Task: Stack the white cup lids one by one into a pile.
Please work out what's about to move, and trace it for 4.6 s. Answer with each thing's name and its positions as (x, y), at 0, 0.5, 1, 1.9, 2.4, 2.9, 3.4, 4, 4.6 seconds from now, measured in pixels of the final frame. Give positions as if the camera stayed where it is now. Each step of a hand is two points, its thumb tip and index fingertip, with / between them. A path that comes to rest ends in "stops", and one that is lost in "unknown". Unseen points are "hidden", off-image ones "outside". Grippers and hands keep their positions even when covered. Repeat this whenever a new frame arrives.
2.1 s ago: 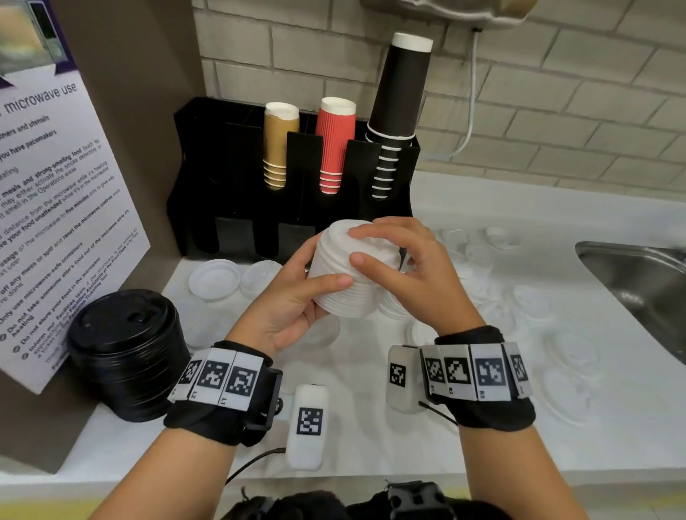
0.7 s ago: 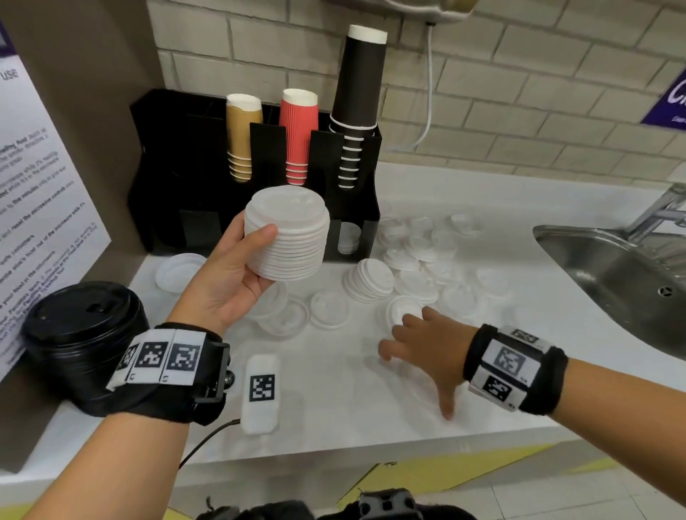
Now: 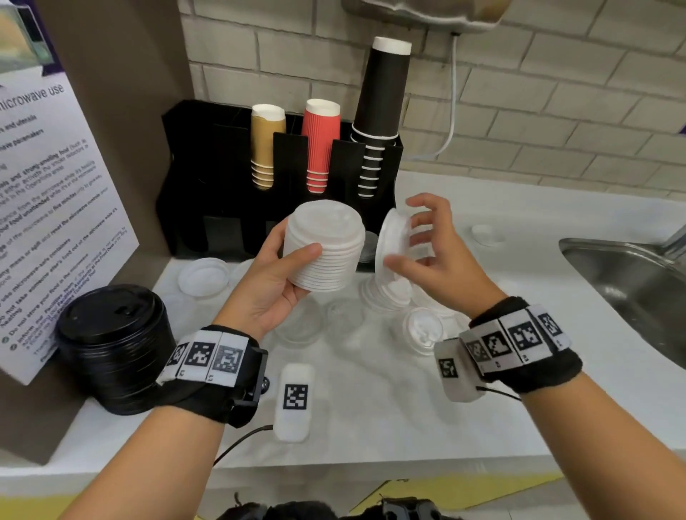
stack of white cup lids: (324, 247) (349, 271) (344, 267) (293, 241) (290, 238) (298, 245) (334, 260) (350, 259) (363, 256)
white cup lid: (392, 247) (359, 238) (352, 237) hidden hidden hidden hidden hidden hidden
small white cup lid: hidden hidden hidden (380, 276) (343, 281) (343, 281) hidden hidden hidden
white cup lid: (384, 295) hidden hidden hidden hidden (384, 264) (367, 228) (362, 229) (369, 225)
left hand: (314, 247)/(307, 213) (353, 281)/(344, 232) (343, 264)/(331, 229) (284, 243)/(276, 206) (272, 239)/(269, 204) (283, 245)/(281, 210) (334, 255)/(325, 222) (348, 259)/(340, 221) (362, 258)/(345, 223)
right hand: (382, 258)/(407, 203) (348, 246)/(340, 217) (341, 257)/(341, 212) (380, 299)/(376, 263) (366, 300)/(368, 257) (378, 272)/(382, 240) (364, 240)/(379, 204) (358, 246)/(358, 219) (386, 227)/(387, 215)

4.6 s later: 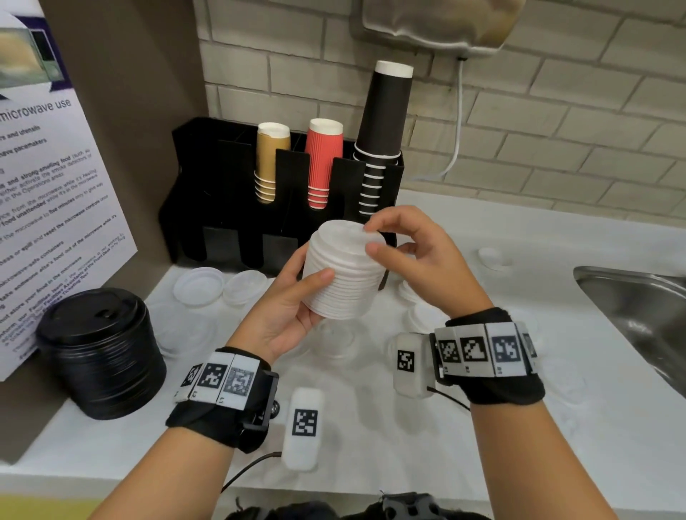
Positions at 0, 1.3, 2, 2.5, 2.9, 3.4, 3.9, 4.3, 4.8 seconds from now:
stack of white cup lids: (343, 271) (299, 242) (327, 264) (341, 274) (342, 265) (333, 245) (335, 251) (338, 253) (343, 252)
white cup lid: hidden (408, 356) (353, 230) (351, 240) hidden hidden hidden hidden hidden
small white cup lid: hidden hidden hidden hidden hidden (477, 347) (439, 348) (397, 345) (397, 345)
white cup lid: hidden hidden hidden hidden hidden (474, 390) (474, 390) (474, 390) (446, 373)
left hand: (337, 273)/(333, 238) (280, 237)/(297, 211) (319, 262)/(326, 231) (334, 276)/(345, 240) (327, 271)/(339, 236) (322, 254)/(330, 218) (326, 256)/(330, 223) (331, 260)/(333, 226) (334, 258)/(337, 225)
right hand: (367, 243)/(367, 231) (420, 390)/(390, 340) (347, 239)/(378, 200) (343, 254)/(346, 236) (381, 232)/(385, 211) (472, 361)/(460, 339) (435, 377)/(428, 326) (480, 428)/(462, 361) (446, 410)/(437, 353)

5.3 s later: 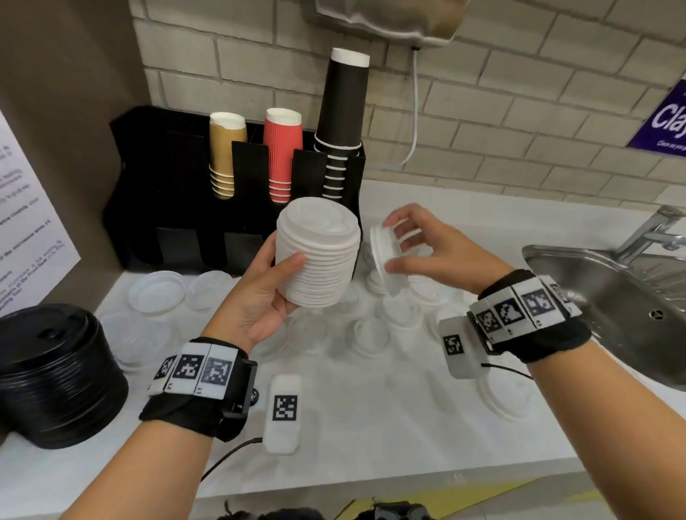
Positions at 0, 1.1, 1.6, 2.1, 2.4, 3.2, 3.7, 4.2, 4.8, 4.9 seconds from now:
stack of white cup lids: (316, 252) (334, 265) (336, 261) (327, 248) (333, 250) (339, 268) (340, 273) (340, 270) (321, 249) (323, 250)
white cup lid: (385, 257) (338, 225) (341, 222) hidden hidden hidden hidden hidden hidden hidden
white cup lid: (506, 392) (506, 392) (506, 392) (506, 392) (506, 392) (386, 232) (354, 236) (347, 238) hidden hidden
left hand: (308, 258)/(306, 222) (326, 269)/(328, 234) (327, 264)/(328, 229) (313, 255)/(314, 218) (320, 259)/(322, 218) (334, 264)/(330, 230) (330, 274)/(331, 235) (330, 270)/(331, 234) (310, 248)/(307, 214) (312, 251)/(309, 215)
right hand: (384, 265)/(386, 228) (329, 244)/(346, 225) (334, 246)/(338, 211) (439, 339)/(439, 318) (508, 417)/(488, 359) (377, 250)/(382, 193) (350, 246)/(335, 214) (351, 250)/(343, 201) (506, 349)/(501, 314) (501, 360)/(498, 319)

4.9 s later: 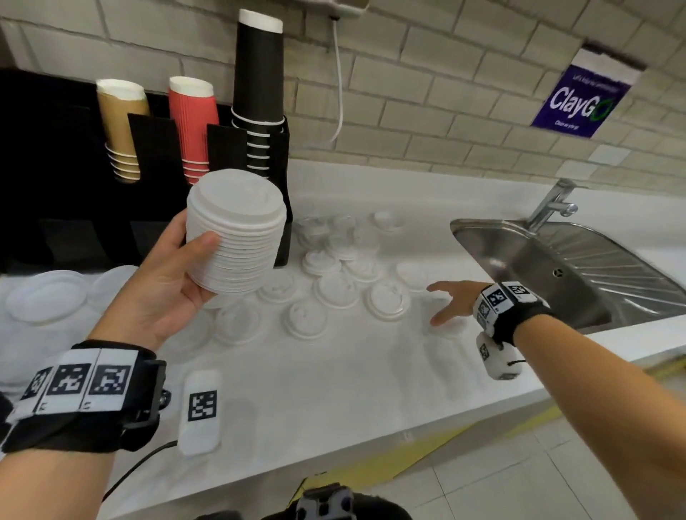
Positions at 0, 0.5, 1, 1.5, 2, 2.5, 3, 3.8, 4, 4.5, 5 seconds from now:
stack of white cup lids: (235, 232) (259, 237) (260, 243) (262, 246) (234, 232) (224, 228) (234, 227) (239, 235) (246, 238) (254, 243) (229, 235)
white cup lid: (447, 321) (373, 230) (279, 200) (265, 206) hidden hidden hidden hidden hidden hidden hidden
small white cup lid: (414, 273) (414, 273) hidden hidden hidden (401, 254) (369, 296) (408, 343) stops
white cup lid: hidden hidden hidden hidden hidden (363, 267) (368, 268) (375, 270) (315, 224) (266, 199) (234, 193)
left hand: (216, 232)/(218, 194) (243, 244)/(247, 203) (252, 240)/(249, 208) (248, 246)/(247, 212) (212, 238)/(219, 204) (200, 233)/(208, 198) (210, 232)/(220, 195) (217, 240)/(226, 206) (229, 240)/(233, 209) (240, 247)/(238, 215) (217, 241)/(220, 209)
right hand: (430, 326)/(427, 289) (369, 237)/(366, 205) (273, 220)/(277, 170) (263, 221)/(255, 182) (362, 291)/(365, 266) (390, 267)/(391, 237) (367, 312)/(344, 284) (368, 282)/(368, 254) (314, 233)/(314, 196) (264, 213)/(263, 174) (237, 205)/(240, 149)

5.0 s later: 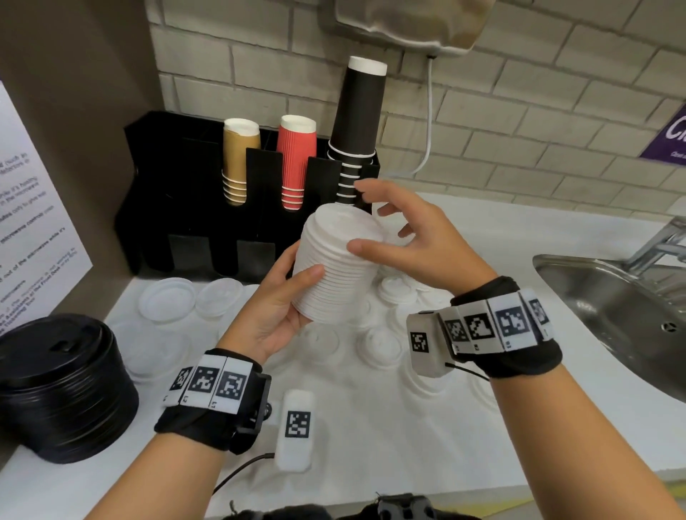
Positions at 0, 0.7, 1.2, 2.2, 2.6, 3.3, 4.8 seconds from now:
stack of white cup lids: (337, 265) (315, 251) (319, 247) (351, 263) (360, 263) (352, 249) (358, 260)
white cup lid: (413, 321) (413, 321) (401, 322) (367, 225) (375, 225) hidden hidden
left hand: (330, 271)/(324, 237) (301, 261)/(301, 225) (308, 252)/(302, 221) (336, 269)/(332, 236) (352, 273)/(341, 236) (340, 257)/(334, 226) (345, 270)/(338, 233)
right hand: (351, 239)/(356, 186) (407, 328)/(414, 306) (401, 340)/(395, 302) (364, 238)/(369, 208) (369, 243)/(367, 223) (419, 210)/(419, 195) (378, 235)/(372, 185)

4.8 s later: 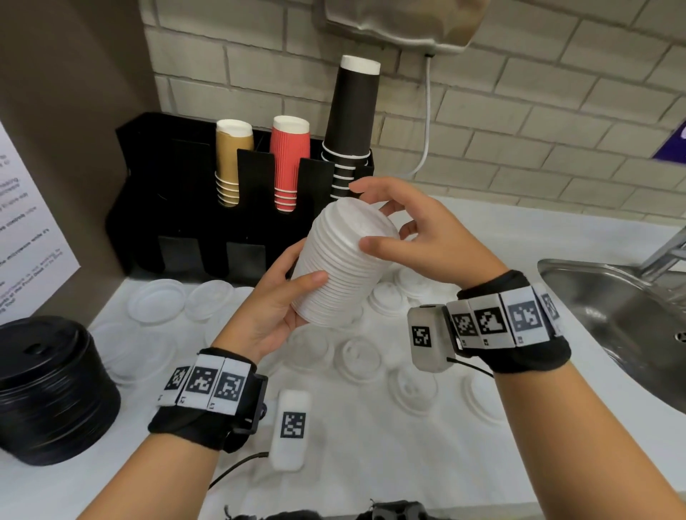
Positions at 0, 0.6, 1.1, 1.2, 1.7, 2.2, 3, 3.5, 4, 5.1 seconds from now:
stack of white cup lids: (340, 265) (345, 264) (333, 205) (335, 208) (339, 223) (344, 229) (373, 257) (375, 254) (336, 214) (344, 227)
small white cup lid: hidden (427, 290) (427, 290) (429, 296) (411, 325) (411, 325) (411, 325) (411, 325) (411, 325) hidden
white cup lid: hidden hidden hidden hidden (440, 299) (425, 258) (397, 218) (393, 218) hidden hidden
white cup lid: hidden hidden hidden hidden hidden hidden hidden hidden (390, 263) (417, 187)
left hand: (325, 276)/(323, 236) (335, 274)/(332, 236) (314, 213)/(311, 188) (316, 215)/(310, 190) (324, 229)/(315, 203) (332, 230)/(321, 209) (359, 267)/(356, 232) (364, 265)/(359, 231) (322, 221)/(315, 199) (325, 226)/(328, 217)
right hand: (359, 239)/(353, 187) (361, 238)/(356, 176) (406, 281)/(407, 256) (401, 292)/(401, 261) (421, 308)/(416, 275) (418, 266)/(420, 233) (401, 220)/(396, 202) (393, 231)/(396, 203) (387, 260)/(400, 253) (424, 194)/(419, 169)

